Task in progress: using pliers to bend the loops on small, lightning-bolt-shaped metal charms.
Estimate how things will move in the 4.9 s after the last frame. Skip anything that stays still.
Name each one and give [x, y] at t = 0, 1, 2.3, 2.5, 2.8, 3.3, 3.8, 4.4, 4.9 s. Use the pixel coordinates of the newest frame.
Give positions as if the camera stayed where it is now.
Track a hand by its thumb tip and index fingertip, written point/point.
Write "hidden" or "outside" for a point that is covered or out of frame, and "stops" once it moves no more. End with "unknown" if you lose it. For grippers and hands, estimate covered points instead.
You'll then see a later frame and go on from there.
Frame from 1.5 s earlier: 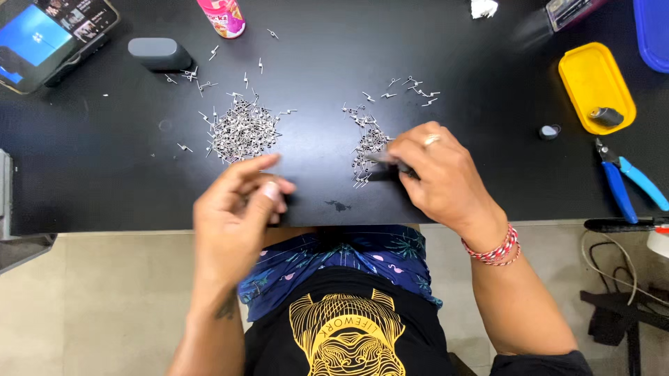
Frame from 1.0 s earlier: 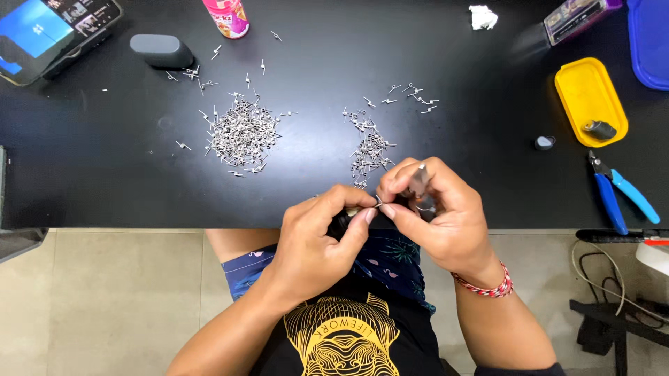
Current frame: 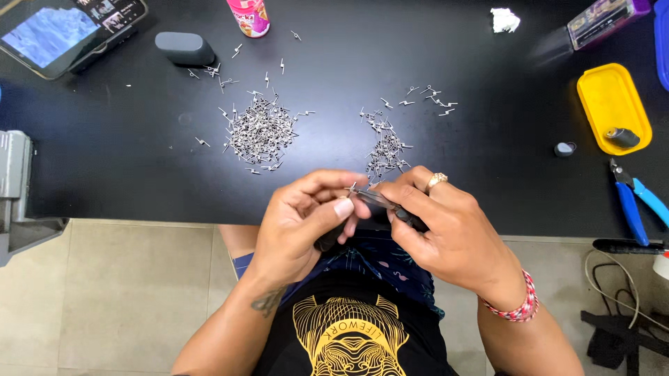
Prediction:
black-handled flat-nose pliers: [395, 208] [390, 220] [390, 238] [403, 241] [468, 176] [431, 164] [429, 164] [469, 180] [444, 198]
black-handled tool with thin metal rod tip: [332, 232] [331, 244] hidden hidden [226, 195] [273, 204] [343, 214] [366, 214] [361, 220]
small lightning-bolt metal charm: [353, 189] [351, 204] [350, 232] [336, 255] hidden hidden hidden hidden hidden
small lightning-bolt metal charm: hidden hidden hidden hidden hidden hidden hidden [424, 189] [386, 190]
left hand: [349, 204]/[363, 182] [350, 219]/[333, 217] [344, 237]/[341, 231] [331, 254]/[333, 248] [260, 179]/[236, 169] [276, 178]/[280, 169] [358, 216]/[370, 204] [393, 206]/[403, 195] [375, 195]/[382, 187]
right hand: [397, 212]/[377, 197] [394, 222]/[372, 207] [399, 230]/[375, 220] [407, 237]/[384, 223] [460, 175]/[455, 168] [443, 173]/[428, 160] [436, 163]/[426, 160] [423, 187]/[435, 180] [419, 201]/[418, 191]

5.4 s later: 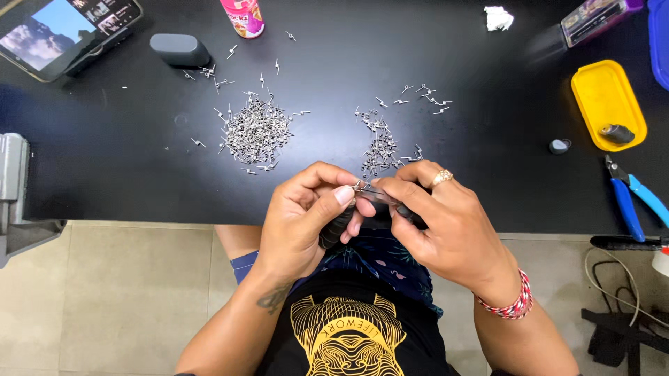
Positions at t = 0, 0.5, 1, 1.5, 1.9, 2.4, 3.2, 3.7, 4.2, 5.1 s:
black-handled flat-nose pliers: [397, 206] [394, 213] [395, 218] [390, 215] [393, 235] [452, 163] [437, 143] [434, 170] [410, 197] [394, 212]
black-handled tool with thin metal rod tip: [339, 221] [318, 208] [338, 231] [313, 218] [273, 200] [228, 179] [334, 200] [349, 207] [338, 213] [317, 201]
small lightning-bolt metal charm: [360, 186] [354, 195] [355, 203] [350, 209] [335, 237] hidden hidden hidden hidden hidden
small lightning-bolt metal charm: hidden hidden hidden hidden hidden hidden hidden [387, 190] [358, 180] [355, 193]
left hand: [348, 192]/[354, 188] [348, 199]/[344, 192] [348, 207]/[349, 204] [343, 214]/[343, 207] [330, 235]/[332, 231] [217, 140]/[222, 148] [354, 193]/[366, 183] [376, 196]/[383, 188] [349, 184]/[354, 177] [350, 191]/[346, 189]
right hand: [401, 206]/[379, 186] [398, 219]/[373, 200] [398, 221]/[375, 205] [395, 214]/[374, 194] [394, 235]/[374, 216] [451, 162]/[445, 159] [430, 146]/[427, 135] [397, 184]/[412, 170] [393, 197]/[390, 189] [398, 219]/[378, 200]

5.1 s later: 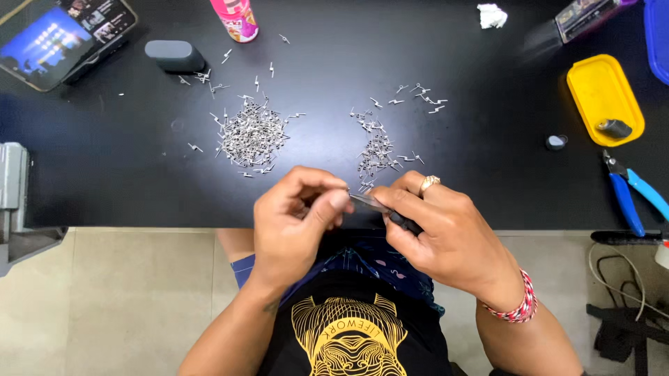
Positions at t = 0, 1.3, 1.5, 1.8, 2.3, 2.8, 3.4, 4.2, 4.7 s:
black-handled flat-nose pliers: [389, 212] [385, 220] [380, 236] [438, 213] [415, 160] [424, 194] [391, 202] [379, 213] [384, 217]
black-handled tool with thin metal rod tip: [311, 203] [305, 221] [294, 212] [278, 199] [253, 178] [339, 212] [320, 225] [303, 208] [326, 233]
small lightning-bolt metal charm: [349, 194] [345, 211] [340, 233] hidden hidden hidden hidden hidden hidden
small lightning-bolt metal charm: hidden hidden hidden hidden hidden [378, 200] [338, 186] [339, 197] [343, 204]
left hand: [343, 192]/[340, 190] [340, 213]/[341, 212] [333, 235]/[332, 230] [296, 225]/[285, 216] [262, 181]/[260, 160] [369, 207]/[376, 199] [330, 192]/[338, 189] [332, 201]/[332, 195] [334, 210]/[336, 209]
right hand: [393, 219]/[372, 201] [392, 215]/[369, 202] [383, 232]/[363, 218] [431, 211]/[419, 203] [430, 168]/[417, 157] [384, 201]/[399, 196] [390, 205]/[368, 186] [385, 220]/[364, 201] [386, 221]/[360, 209]

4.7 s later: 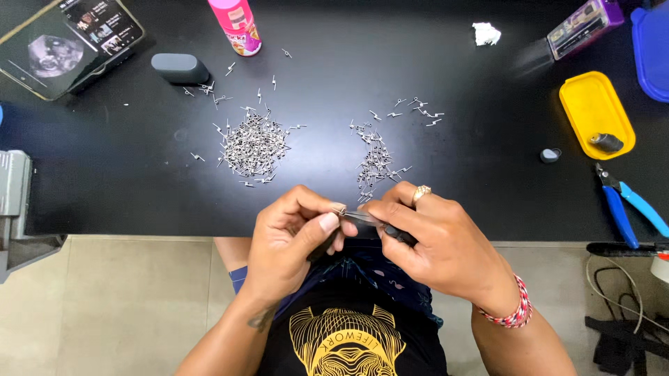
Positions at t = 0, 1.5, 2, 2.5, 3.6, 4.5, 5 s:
black-handled flat-nose pliers: [383, 225] [438, 180] [431, 183] [404, 206] [372, 216] [394, 219] [398, 185]
black-handled tool with thin metal rod tip: [325, 240] [215, 193] [321, 217] [333, 225] [300, 213] [266, 208] [249, 206]
small lightning-bolt metal charm: hidden hidden [388, 192] [366, 212] [334, 201] hidden hidden
left hand: [333, 217]/[336, 216] [201, 152]/[212, 160] [347, 210]/[353, 200] [358, 221]/[349, 210] [325, 198]/[327, 202] [314, 210]/[317, 203] [270, 190]/[269, 155]
right hand: [384, 228]/[359, 217] [440, 180]/[428, 174] [395, 188]/[409, 182] [374, 209]/[382, 203] [377, 222]/[354, 205] [389, 220]/[376, 213] [415, 186]/[394, 182]

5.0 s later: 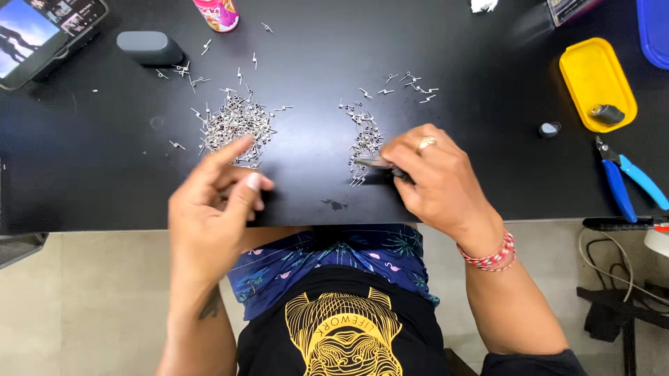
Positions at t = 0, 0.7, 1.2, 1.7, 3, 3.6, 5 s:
black-handled flat-nose pliers: [391, 167] [426, 167] [406, 188] [378, 200] [377, 217] [383, 207] [429, 186]
black-handled tool with thin metal rod tip: [232, 195] [329, 212] [323, 221] [317, 224] [316, 248] hidden [244, 202]
small lightning-bolt metal charm: hidden [389, 170] [349, 188] [337, 184] [336, 206] [329, 200] hidden
left hand: [254, 178]/[251, 140] [357, 203]/[364, 194] [340, 192]/[345, 190] [329, 191]/[332, 188] [332, 222]/[318, 217] [326, 207]/[325, 203] [240, 173]/[245, 167]
right hand: [408, 168]/[386, 164] [394, 168]/[409, 166] [386, 197]/[380, 183] [380, 204]/[358, 190] [379, 220]/[359, 205] [390, 210]/[365, 190] [435, 186]/[413, 184]

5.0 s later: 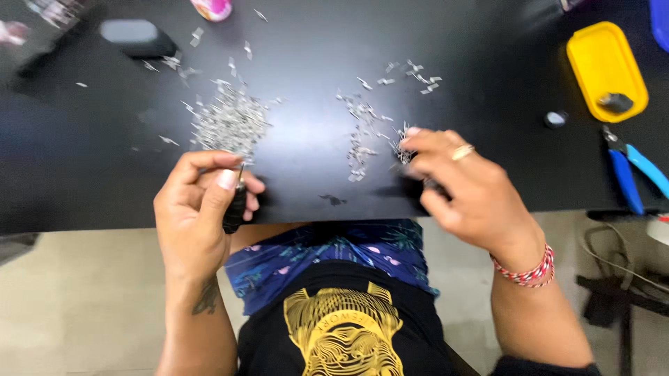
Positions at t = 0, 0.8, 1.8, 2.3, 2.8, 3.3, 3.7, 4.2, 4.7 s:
black-handled flat-nose pliers: [429, 182] [448, 171] [427, 177] [418, 174] [418, 187] [405, 190] [396, 210] [380, 188] [376, 206]
black-handled tool with thin metal rod tip: [236, 202] [320, 211] [339, 214] [334, 211] [332, 209] [320, 208] [320, 216] [309, 218] [314, 224]
small lightning-bolt metal charm: hidden hidden [380, 195] [378, 191] [370, 191] [352, 181] [338, 174] [323, 176] [334, 187]
left hand: [231, 171]/[237, 165] [327, 204]/[340, 190] [372, 202]/[379, 193] [370, 196]/[375, 194] [363, 198]/[363, 183] [344, 190]/[349, 179] [334, 185]/[335, 173] [316, 182]/[320, 177] [322, 193]/[330, 189]
right hand: [435, 181]/[412, 179] [452, 170]/[440, 168] [394, 186]/[415, 172] [388, 186]/[407, 167] [379, 189]/[397, 187] [383, 187]/[375, 184] [380, 207]/[371, 206] [384, 186]/[361, 168] [369, 212]/[350, 195]

